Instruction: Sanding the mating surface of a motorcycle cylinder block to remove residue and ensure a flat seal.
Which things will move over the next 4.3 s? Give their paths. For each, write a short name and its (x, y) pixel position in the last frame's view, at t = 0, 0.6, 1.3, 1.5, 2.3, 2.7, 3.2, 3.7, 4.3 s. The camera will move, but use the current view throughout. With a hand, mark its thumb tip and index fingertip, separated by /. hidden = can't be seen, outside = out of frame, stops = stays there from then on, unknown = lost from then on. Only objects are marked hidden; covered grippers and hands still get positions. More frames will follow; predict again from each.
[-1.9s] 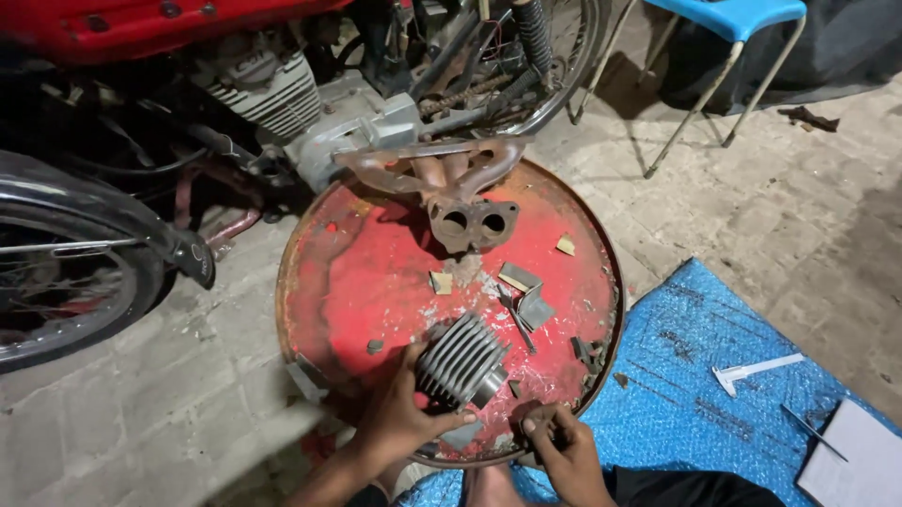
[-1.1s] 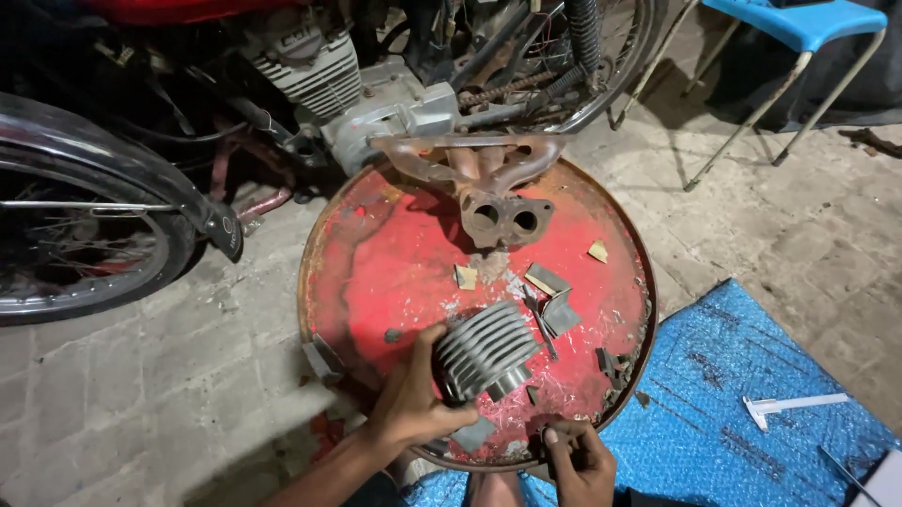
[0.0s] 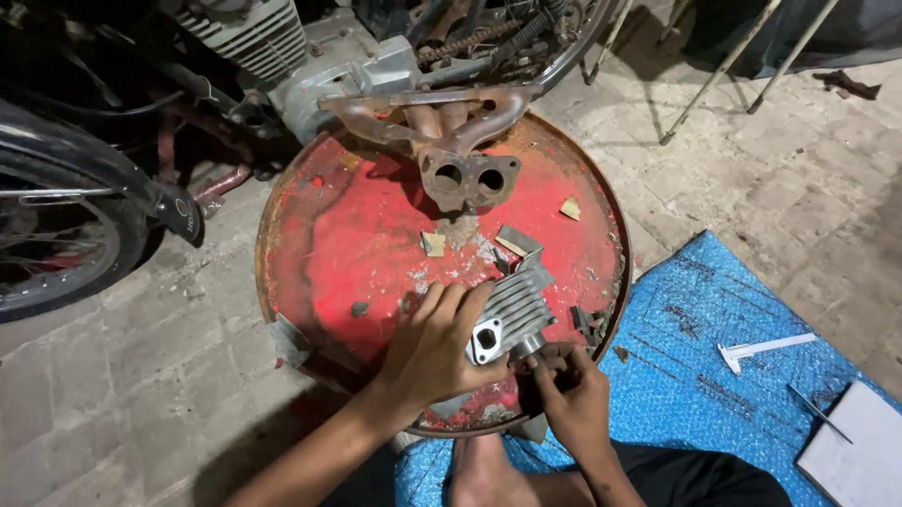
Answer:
left hand: (507, 350)/(491, 286) (525, 366)/(489, 277) (519, 366)/(490, 283) (515, 366)/(491, 283) stops

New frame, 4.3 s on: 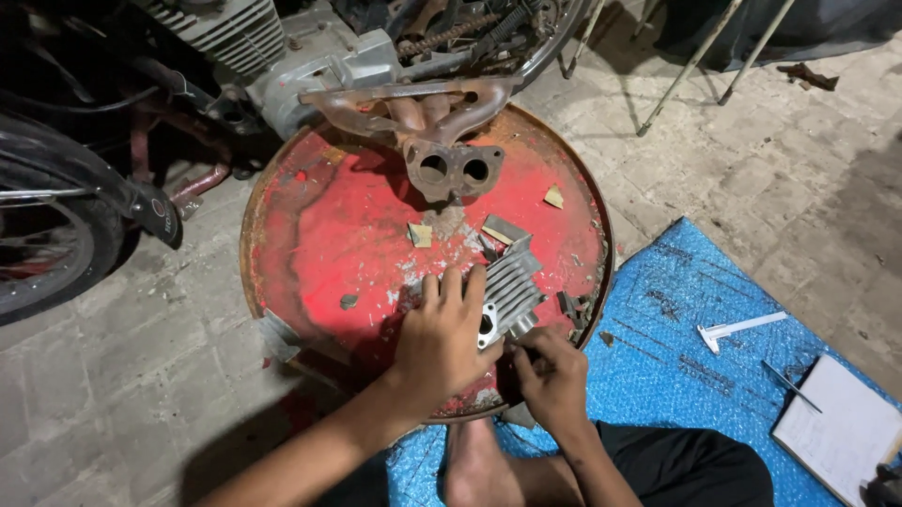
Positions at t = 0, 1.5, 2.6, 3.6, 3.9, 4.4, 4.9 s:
finned silver cylinder block: (507, 296) (501, 301) (500, 286) (526, 286) stops
small dark worn sandpaper piece: (523, 342) (542, 331) (536, 337) (540, 337) (543, 331) stops
left hand: (505, 344)/(480, 269) (520, 358)/(481, 257) (493, 335)/(458, 284) (540, 330)/(499, 254) (531, 334)/(500, 253) stops
right hand: (519, 347)/(513, 346) (548, 328)/(548, 325) (545, 334)/(540, 333) (537, 338)/(533, 337) (542, 331)/(538, 336) (536, 337)/(533, 333) (547, 332)/(539, 327)

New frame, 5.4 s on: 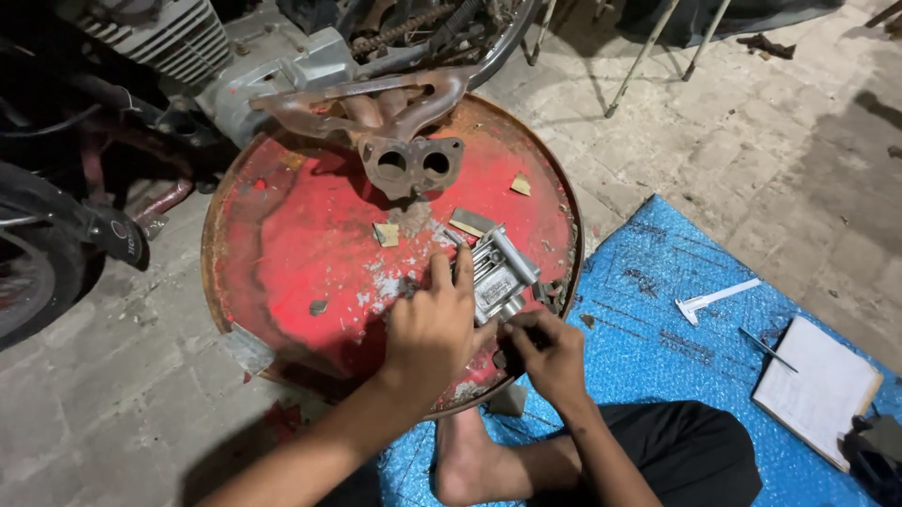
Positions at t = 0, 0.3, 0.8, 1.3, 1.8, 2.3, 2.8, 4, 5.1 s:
small dark worn sandpaper piece: (509, 327) (511, 325) (507, 324) (528, 311) (529, 310) (523, 313) stops
right hand: (505, 327)/(506, 326) (510, 326)/(509, 323) (502, 330)/(500, 327) (528, 311)/(525, 309) (528, 313)/(527, 314) (523, 314)/(522, 313) (517, 326)/(511, 317) (519, 321)/(515, 319) (514, 318)/(516, 316)

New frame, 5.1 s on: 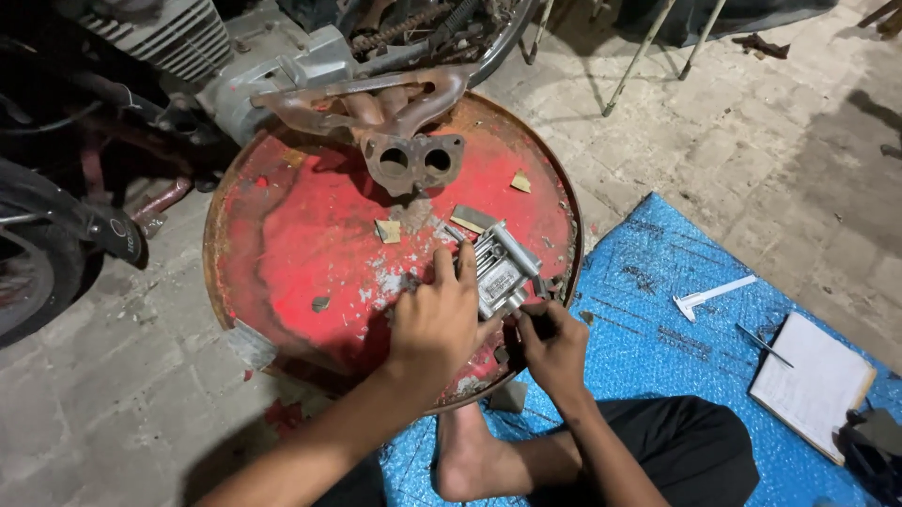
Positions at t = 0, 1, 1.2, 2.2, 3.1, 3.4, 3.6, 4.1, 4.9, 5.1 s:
left hand: (499, 320)/(464, 248) (500, 322)/(463, 247) (502, 321)/(465, 248) (497, 321)/(462, 247) (502, 314)/(468, 241) (502, 315)/(469, 241) (502, 315)/(469, 240) (502, 314)/(470, 239) (506, 313)/(467, 239) (500, 301)/(465, 222)
right hand: (519, 313)/(521, 311) (510, 319)/(509, 315) (518, 317)/(513, 313) (517, 323)/(510, 320) (519, 314)/(521, 313) (509, 320)/(504, 318) (508, 328)/(504, 323) (506, 352)/(503, 334) (516, 375)/(494, 321) (509, 375)/(483, 311)

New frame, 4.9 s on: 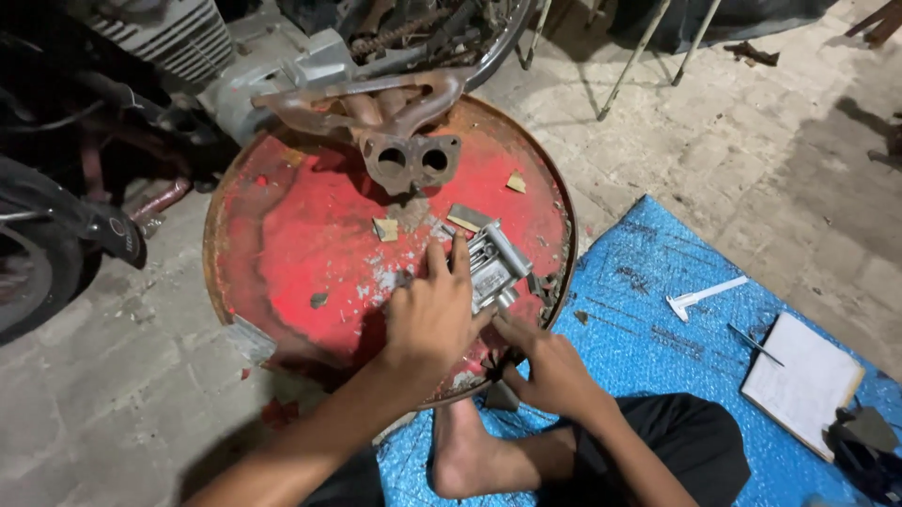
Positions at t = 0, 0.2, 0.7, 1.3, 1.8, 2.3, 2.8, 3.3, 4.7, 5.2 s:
finned silver cylinder block: (488, 266) (479, 260) (420, 237) (415, 244) (415, 248) (415, 245) (420, 243) (428, 220) (394, 218) (390, 223)
left hand: (496, 310)/(458, 238) (490, 299)/(456, 221) (422, 276)/(393, 208) (420, 284)/(386, 212) (419, 287)/(387, 214) (417, 286)/(386, 208) (425, 285)/(383, 204) (438, 253)/(395, 200) (406, 240)/(348, 208) (402, 250)/(353, 217)
right hand: (506, 372)/(485, 319) (500, 372)/(474, 309) (430, 333)/(425, 295) (430, 360)/(425, 298) (428, 342)/(429, 293) (423, 331)/(435, 298) (449, 323)/(441, 294) (476, 280)/(449, 274) (444, 264)/(435, 258) (454, 288)/(446, 273)

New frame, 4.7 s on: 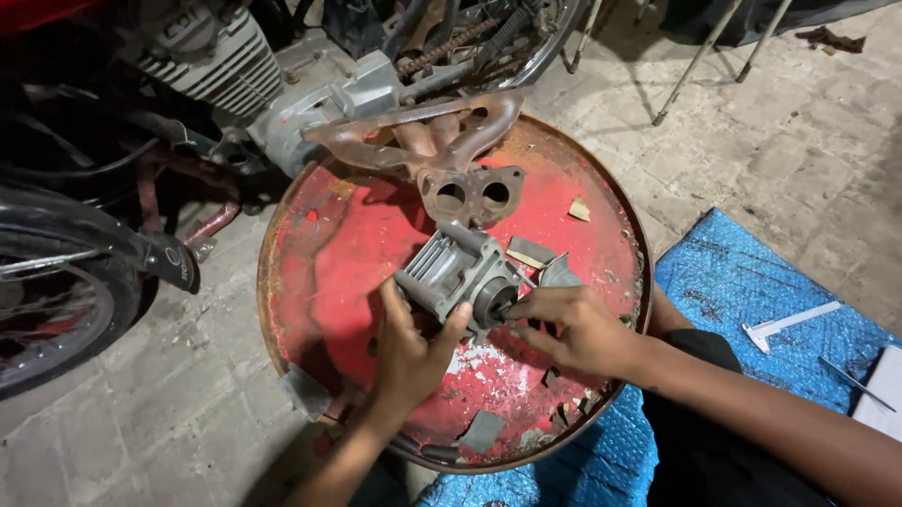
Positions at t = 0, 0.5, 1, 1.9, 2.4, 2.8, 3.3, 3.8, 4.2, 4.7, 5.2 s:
finned silver cylinder block: (457, 277) (452, 281) (453, 282) (469, 289) (508, 298) (517, 294) (523, 289) (523, 291) (516, 294) (516, 297) (516, 302)
small dark worn sandpaper piece: (503, 308) (500, 310) (494, 332) (503, 337) hidden hidden hidden hidden hidden (573, 302) (569, 302)
left hand: (473, 307)/(404, 264) (467, 316)/(409, 273) (470, 319)/(406, 276) (481, 333)/(419, 270) (514, 341)/(461, 272) (528, 337)/(470, 263) (540, 334)/(473, 258) (541, 338)/(476, 265) (535, 344)/(468, 271) (534, 349)/(476, 319) (529, 353)/(469, 264)
right hand: (512, 327)/(502, 320) (521, 349)/(511, 331) (494, 382)/(500, 364) (525, 402)/(520, 367) (557, 434)/(513, 356) (547, 434)/(535, 372) (541, 407)/(534, 360) (546, 371)/(556, 357) (536, 367)/(550, 364) (551, 325)/(572, 319) (568, 314)/(576, 307)

